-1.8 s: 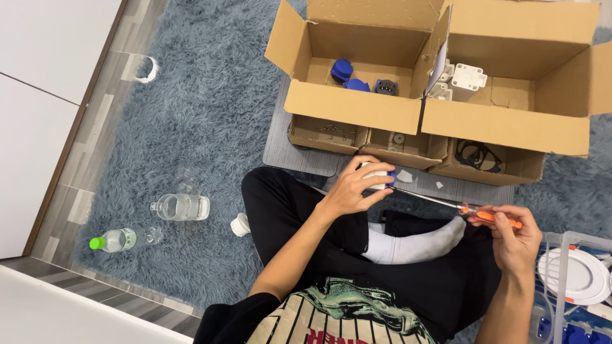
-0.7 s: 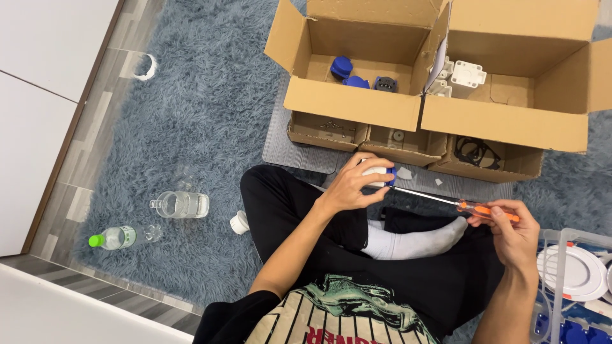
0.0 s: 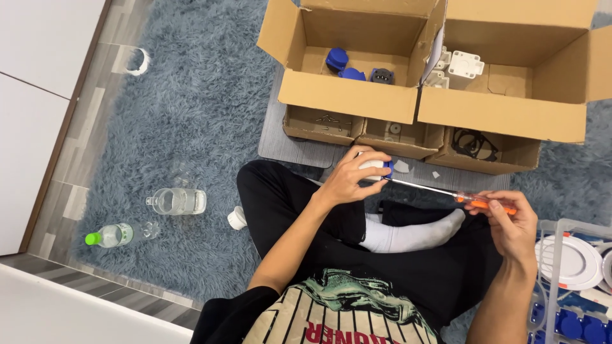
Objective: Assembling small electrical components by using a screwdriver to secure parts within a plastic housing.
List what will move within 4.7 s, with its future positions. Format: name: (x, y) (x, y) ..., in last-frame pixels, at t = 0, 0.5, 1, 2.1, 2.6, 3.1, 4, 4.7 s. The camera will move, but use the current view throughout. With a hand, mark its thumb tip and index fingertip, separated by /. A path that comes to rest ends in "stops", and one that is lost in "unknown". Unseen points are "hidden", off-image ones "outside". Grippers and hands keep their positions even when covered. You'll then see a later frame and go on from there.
left hand: (383, 183)/(388, 173) (383, 182)/(391, 172) (380, 181)/(390, 169) (378, 180)/(385, 171) (379, 181)/(385, 173) (380, 182)/(385, 174) (385, 174)/(387, 169) (381, 173)/(382, 152)
right hand: (495, 204)/(494, 197) (486, 203)/(492, 197) (482, 198)/(480, 195) (477, 198)/(474, 194) (479, 202)/(472, 198) (480, 201)/(474, 198) (494, 208)/(492, 201) (484, 215)/(488, 199)

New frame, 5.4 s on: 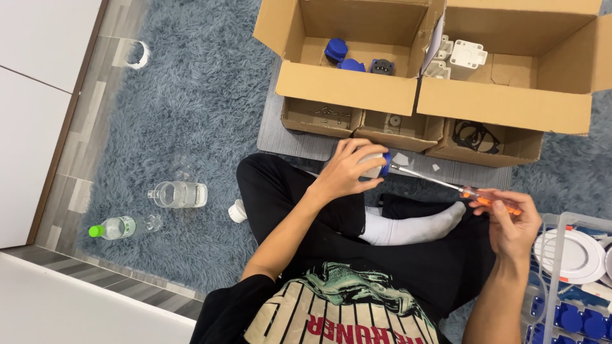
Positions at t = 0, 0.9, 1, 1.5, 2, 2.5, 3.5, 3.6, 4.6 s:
orange-handled screwdriver: (459, 189) (451, 191) (451, 191) (449, 190) (447, 192) (446, 190) (444, 193) (442, 190) (460, 197)
right hand: (497, 204)/(500, 197) (489, 201)/(490, 194) (490, 201)/(490, 194) (489, 192)/(479, 191) (487, 197)/(476, 187) (475, 205)/(480, 191) (475, 201)/(479, 192) (472, 205)/(478, 193) (496, 207)/(495, 201)

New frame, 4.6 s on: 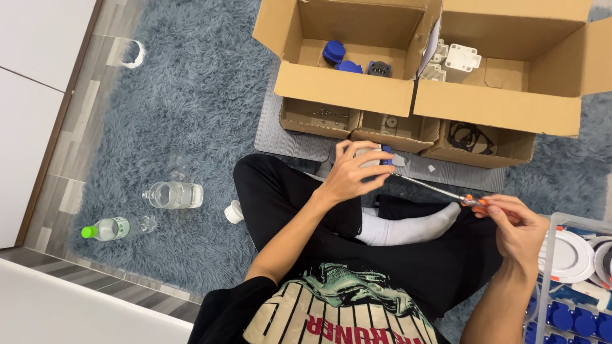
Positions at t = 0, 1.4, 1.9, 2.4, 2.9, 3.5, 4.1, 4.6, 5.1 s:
orange-handled screwdriver: (460, 198) (389, 212) (388, 212) (381, 217) (381, 217) (381, 217) (386, 211) (385, 214) (411, 224)
blue and black socket insert: (386, 156) (386, 161) (374, 164) (381, 202) (381, 216) (358, 203) (368, 304) (375, 278) (348, 200)
left hand: (387, 175)/(393, 170) (371, 178)/(390, 167) (375, 180)/(390, 157) (385, 219)/(393, 204) (388, 233)/(386, 219) (372, 225)/(362, 207) (363, 307)/(383, 313) (375, 259)/(391, 281) (334, 188)/(353, 185)
right hand: (492, 209)/(492, 202) (377, 234)/(381, 225) (373, 230)/(377, 221) (405, 209)/(401, 199) (397, 207)/(394, 207) (498, 180)/(500, 178) (386, 228)/(390, 214) (376, 230)/(378, 210) (423, 237)/(423, 220)

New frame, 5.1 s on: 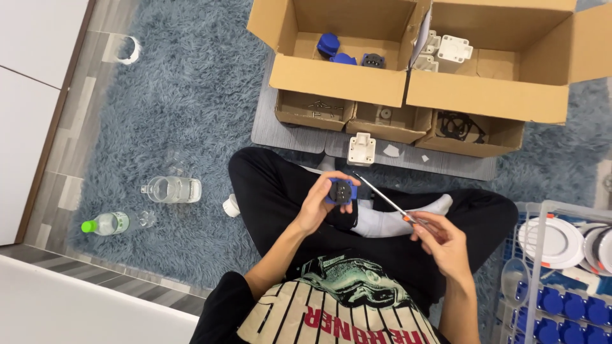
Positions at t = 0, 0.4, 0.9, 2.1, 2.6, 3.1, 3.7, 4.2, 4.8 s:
orange-handled screwdriver: (404, 213) (406, 221) (392, 228) (387, 243) (416, 247) (436, 240) (391, 224) (366, 202) (369, 222)
blue and black socket insert: (341, 192) (335, 193) (330, 198) (331, 207) (343, 208) (352, 202) (326, 194) (315, 179) (317, 191)
left hand: (328, 180)/(346, 177) (342, 191)/(340, 178) (335, 195)/(337, 185) (338, 206)/(341, 200) (352, 207)/(355, 203) (361, 203)/(362, 195) (341, 191)/(337, 188) (333, 182)/(325, 171) (332, 191)/(328, 187)
right hand: (416, 227)/(415, 210) (419, 235)/(428, 223) (411, 239)/(417, 225) (424, 262)/(432, 248) (433, 258)/(439, 246) (435, 248)/(440, 237) (410, 238)/(415, 230) (408, 226)/(415, 211) (393, 234)/(395, 223)

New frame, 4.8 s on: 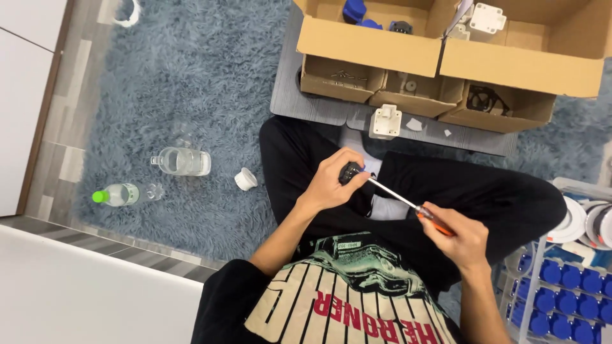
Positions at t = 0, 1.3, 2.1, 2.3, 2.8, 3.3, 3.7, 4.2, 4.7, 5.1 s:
orange-handled screwdriver: (416, 207) (440, 221) (431, 199) (440, 194) (438, 191) (435, 182) (439, 179) (438, 182) stops
blue and black socket insert: (351, 173) (372, 177) (359, 168) (360, 165) (360, 159) (360, 160) (361, 161) (357, 153) stops
left hand: (368, 173)/(362, 168) (383, 172)/(385, 170) (367, 158)/(368, 164) (367, 160)/(371, 158) (368, 156)/(370, 152) (372, 155)/(370, 155) (367, 151)/(369, 154) (363, 147)/(365, 145) (366, 150)/(365, 148) (373, 154)/(368, 153)
right hand: (422, 217)/(425, 206) (427, 232)/(424, 222) (419, 216)/(416, 205) (426, 215)/(431, 200) (425, 214)/(430, 198) (430, 204)/(436, 193) (426, 205)/(432, 194) (422, 209)/(429, 196) (417, 212)/(423, 196) (424, 205)/(430, 193)

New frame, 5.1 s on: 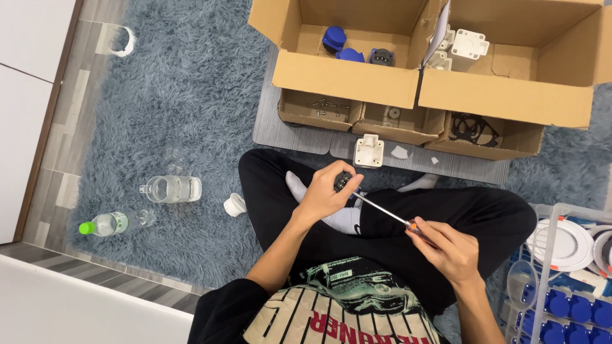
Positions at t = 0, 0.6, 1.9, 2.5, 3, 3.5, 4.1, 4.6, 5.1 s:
orange-handled screwdriver: (403, 221) (396, 218) (353, 176) stops
blue and black socket insert: (343, 182) (325, 175) (365, 210) (367, 217) (369, 209) (369, 205) (374, 205) stops
left hand: (359, 180)/(354, 179) (344, 176)/(336, 168) (363, 191)/(378, 197) (366, 195)/(375, 212) (364, 205)/(377, 195) (377, 226)/(378, 192) (376, 225)/(375, 189) (368, 214)/(371, 187) (374, 222)/(376, 192)
right hand: (414, 230)/(419, 218) (406, 235)/(409, 217) (355, 221)/(368, 193) (387, 227)/(384, 203) (361, 228)/(379, 194) (381, 215)/(384, 197) (381, 217)/(386, 196) (382, 217)/(384, 202) (386, 213)/(387, 196)

